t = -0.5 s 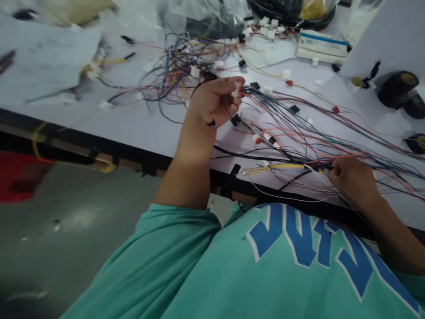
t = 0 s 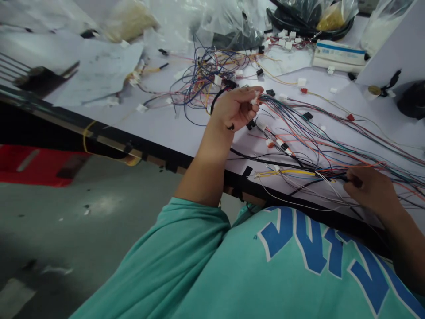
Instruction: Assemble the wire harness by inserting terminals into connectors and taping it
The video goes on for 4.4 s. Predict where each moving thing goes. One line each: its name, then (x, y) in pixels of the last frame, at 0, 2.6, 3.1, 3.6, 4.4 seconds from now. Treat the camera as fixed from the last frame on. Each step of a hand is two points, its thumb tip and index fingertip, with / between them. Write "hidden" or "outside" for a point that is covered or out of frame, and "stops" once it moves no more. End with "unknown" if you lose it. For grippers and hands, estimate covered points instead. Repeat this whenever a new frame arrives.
right hand: (349, 183)/(352, 184) (347, 184)/(335, 184) (344, 179)/(339, 184) (347, 182)/(341, 183) (344, 181)/(349, 190)

